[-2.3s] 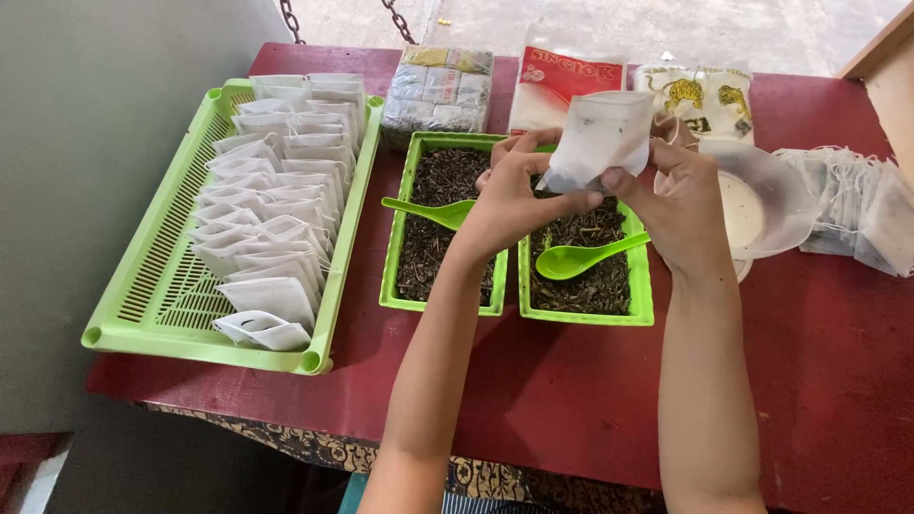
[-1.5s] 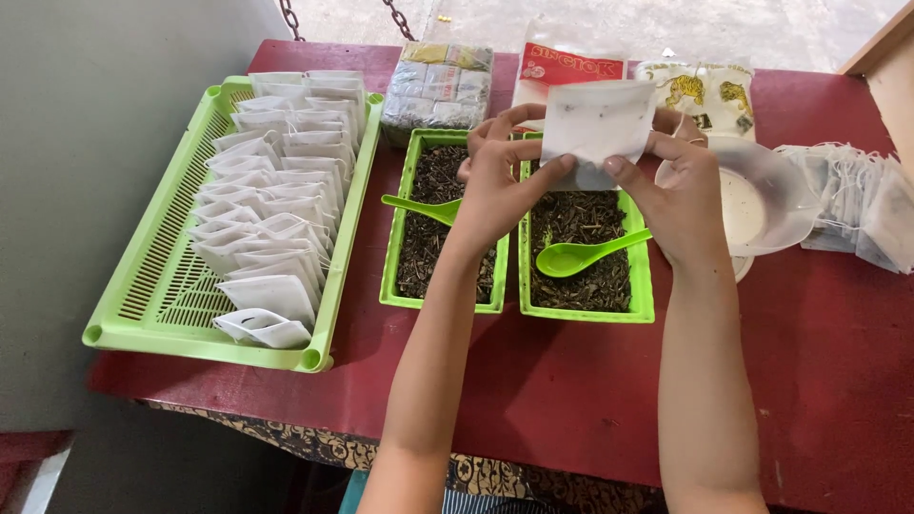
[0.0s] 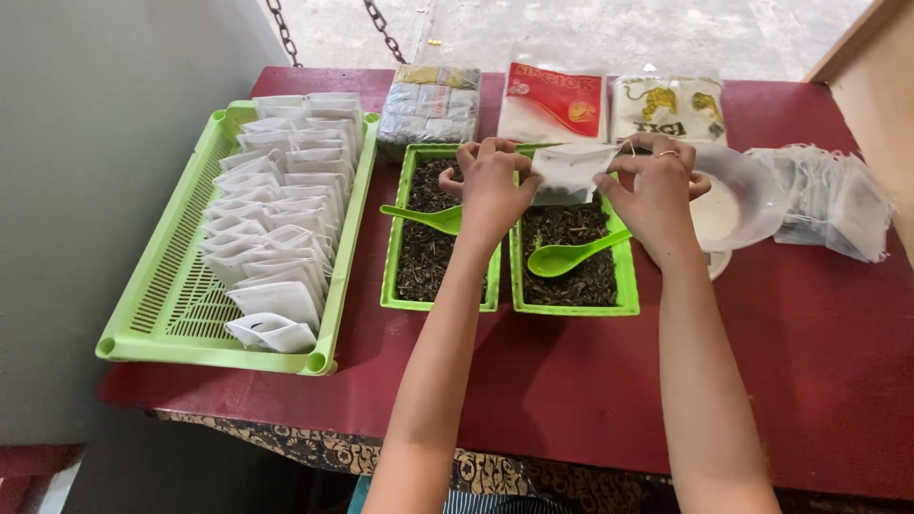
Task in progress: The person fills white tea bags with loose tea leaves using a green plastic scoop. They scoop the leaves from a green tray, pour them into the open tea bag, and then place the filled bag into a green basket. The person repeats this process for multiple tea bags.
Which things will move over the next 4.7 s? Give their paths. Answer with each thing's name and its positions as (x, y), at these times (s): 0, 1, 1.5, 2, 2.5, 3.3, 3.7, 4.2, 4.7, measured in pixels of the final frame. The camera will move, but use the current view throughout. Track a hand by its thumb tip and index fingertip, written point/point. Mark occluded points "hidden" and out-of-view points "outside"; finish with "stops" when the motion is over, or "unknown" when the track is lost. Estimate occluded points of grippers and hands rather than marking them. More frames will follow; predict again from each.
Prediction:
white filled tea bag: (570, 173) (727, 174) (727, 171) (725, 169) (722, 170) (729, 171) (740, 163) (655, 163) (454, 180)
left hand: (537, 182)/(530, 185) (691, 167)/(691, 171) (692, 169)/(689, 162) (685, 166)/(683, 165) (697, 161)/(693, 143) (709, 157)/(706, 138) (718, 151)/(713, 146) (624, 149)/(619, 150) (421, 183)/(420, 181)
right hand: (598, 184)/(606, 174) (763, 192)/(769, 189) (759, 189)/(762, 187) (774, 196)/(773, 192) (773, 178)/(779, 167) (759, 169)/(768, 157) (771, 169)/(777, 163) (693, 159)/(698, 158) (484, 174)/(487, 170)

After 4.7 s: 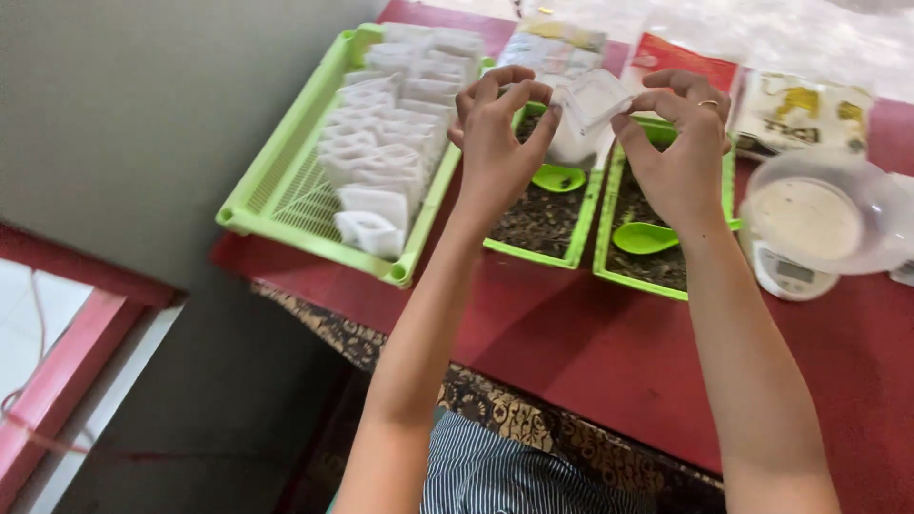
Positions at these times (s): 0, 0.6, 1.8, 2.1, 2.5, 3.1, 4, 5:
white filled tea bag: (587, 114) (323, 139) (340, 186) (353, 179) stops
left hand: (556, 110)/(553, 109) (286, 129)/(282, 122) (313, 176)/(310, 164) (335, 134)/(339, 135) (494, 92)/(497, 96) (784, 144)/(778, 142) outside outside
right hand: (617, 116)/(619, 113) (356, 152)/(361, 137) (365, 174)/(363, 171) (385, 151)/(383, 151) (539, 101)/(544, 99) (841, 144)/(843, 140) outside outside

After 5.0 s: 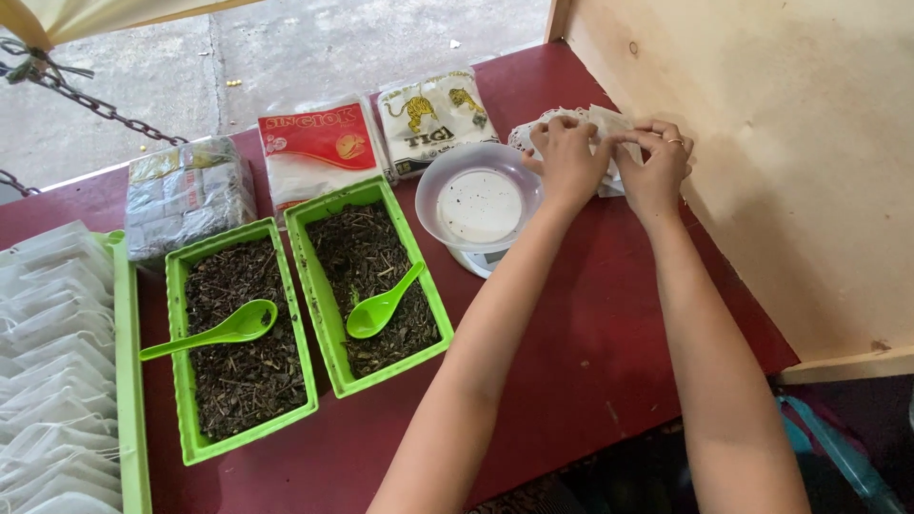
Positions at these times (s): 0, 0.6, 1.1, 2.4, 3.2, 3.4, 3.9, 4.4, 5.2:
white drawstring tea bag: (611, 140) (556, 125) (369, 164) (301, 266) (311, 260) (314, 264) (299, 272) (297, 269) (286, 274)
left hand: (614, 139)/(596, 142) (534, 117)/(529, 113) (346, 208)/(346, 208) (272, 268)/(267, 256) (288, 271)/(253, 259) (287, 264)/(277, 262) (276, 263)/(269, 259) (270, 261)/(260, 261) (268, 266)/(257, 263)
right hand: (613, 146)/(613, 140) (587, 109)/(597, 151) (390, 152)/(400, 159) (312, 254)/(308, 239) (303, 257)/(307, 239) (297, 264)/(307, 245) (302, 259)/(295, 252) (311, 252)/(318, 240) (287, 246)/(302, 238)

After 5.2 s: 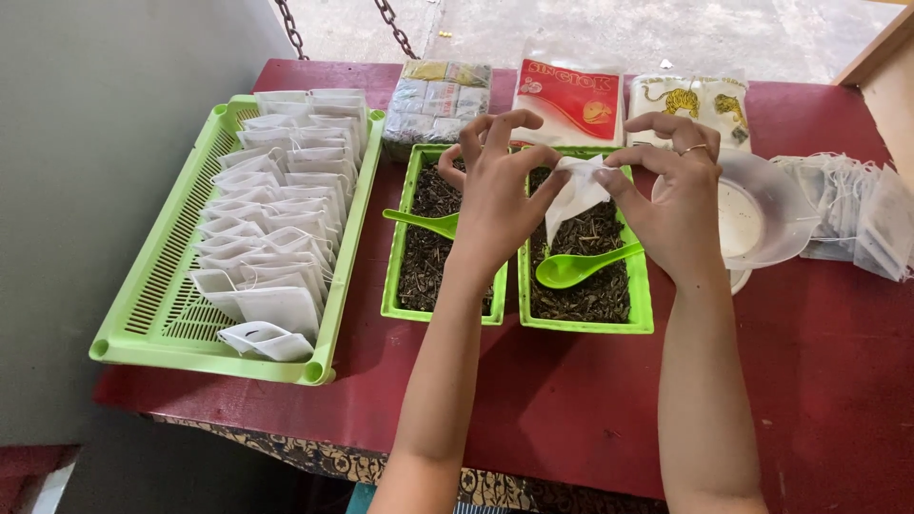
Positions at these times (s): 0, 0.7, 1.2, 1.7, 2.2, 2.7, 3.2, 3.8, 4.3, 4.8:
white drawstring tea bag: (576, 191) (574, 182) (577, 183) (582, 181) (591, 160) (577, 177) (576, 175) (568, 179) (561, 169) (557, 172)
left hand: (564, 178)/(556, 171) (564, 159)/(557, 158) (566, 166)/(558, 161) (574, 169)/(565, 157) (563, 176)/(559, 171) (569, 167)/(555, 169) (569, 164)/(564, 168) (585, 217)/(571, 155) (555, 206)/(545, 159) (555, 207)/(542, 164)
right hand: (596, 166)/(607, 165) (602, 169)/(614, 167) (607, 163)/(617, 166) (590, 178)/(600, 168) (580, 182)/(593, 162) (587, 194)/(595, 176) (598, 180)/(604, 151) (586, 184)/(590, 165) (626, 224)/(642, 228) (620, 229)/(630, 234)

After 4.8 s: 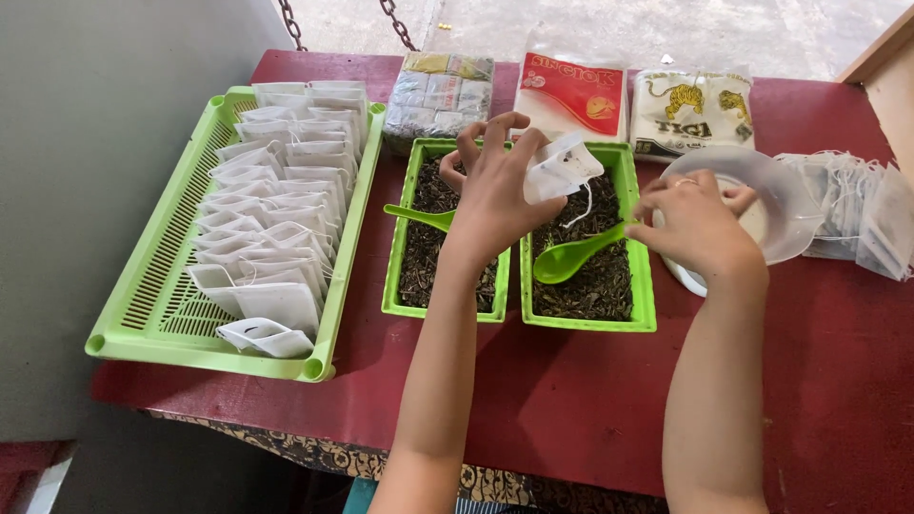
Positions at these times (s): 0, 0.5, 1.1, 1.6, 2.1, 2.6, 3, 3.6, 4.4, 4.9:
green plastic scoop: (576, 254) (560, 260) (561, 269) (604, 249) (584, 216) (564, 236) (568, 219) (586, 280) (575, 221) (574, 269)
right hand: (622, 226)/(632, 231) (574, 232)/(567, 222) (576, 236)/(575, 232) (638, 226)/(637, 211) (612, 195)/(613, 189) (595, 207)/(597, 203) (602, 206)/(600, 197) (608, 235)/(614, 244) (598, 198)/(595, 190) (594, 226)/(592, 226)

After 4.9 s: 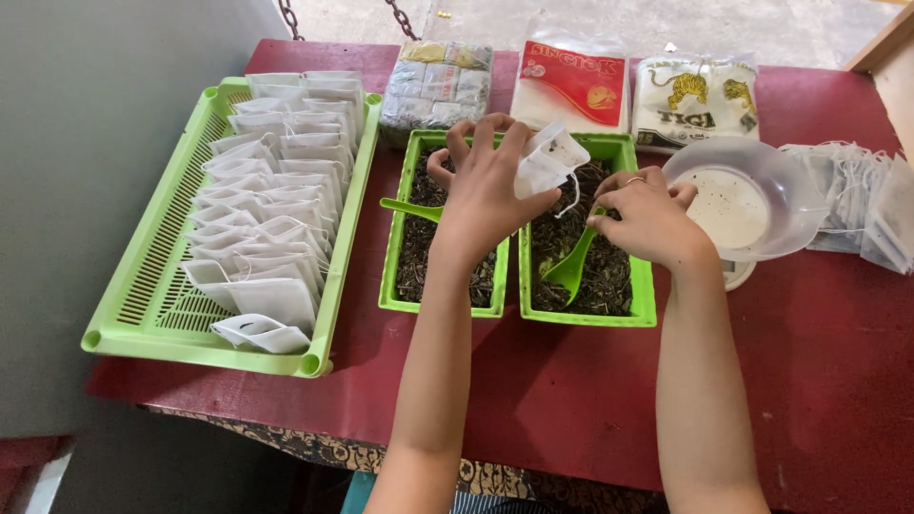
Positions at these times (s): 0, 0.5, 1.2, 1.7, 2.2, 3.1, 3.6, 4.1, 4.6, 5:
white drawstring tea bag: (550, 160) (534, 185) (552, 219) (557, 179) (537, 158) (566, 132) (593, 121) (608, 132) (613, 121) (616, 127)
green plastic scoop: (574, 263) (610, 218) (633, 174) (617, 142) (650, 158) (575, 249) stops
left hand: (553, 195)/(533, 150) (520, 219)/(512, 176) (561, 256)/(538, 213) (580, 209)/(547, 163) (563, 180)/(519, 142) (588, 166)/(550, 131) (588, 192)/(552, 140) (579, 186)/(575, 152) (574, 177)/(566, 174) (571, 178)/(564, 167)
right hand: (595, 219)/(593, 219) (664, 170)/(669, 166) (696, 140)/(700, 139) (678, 151)/(663, 138) (743, 136)/(746, 138) (554, 209)/(576, 174) (622, 154)/(626, 146) (587, 189)/(601, 154) (581, 186)/(591, 160) (581, 191)/(599, 151)

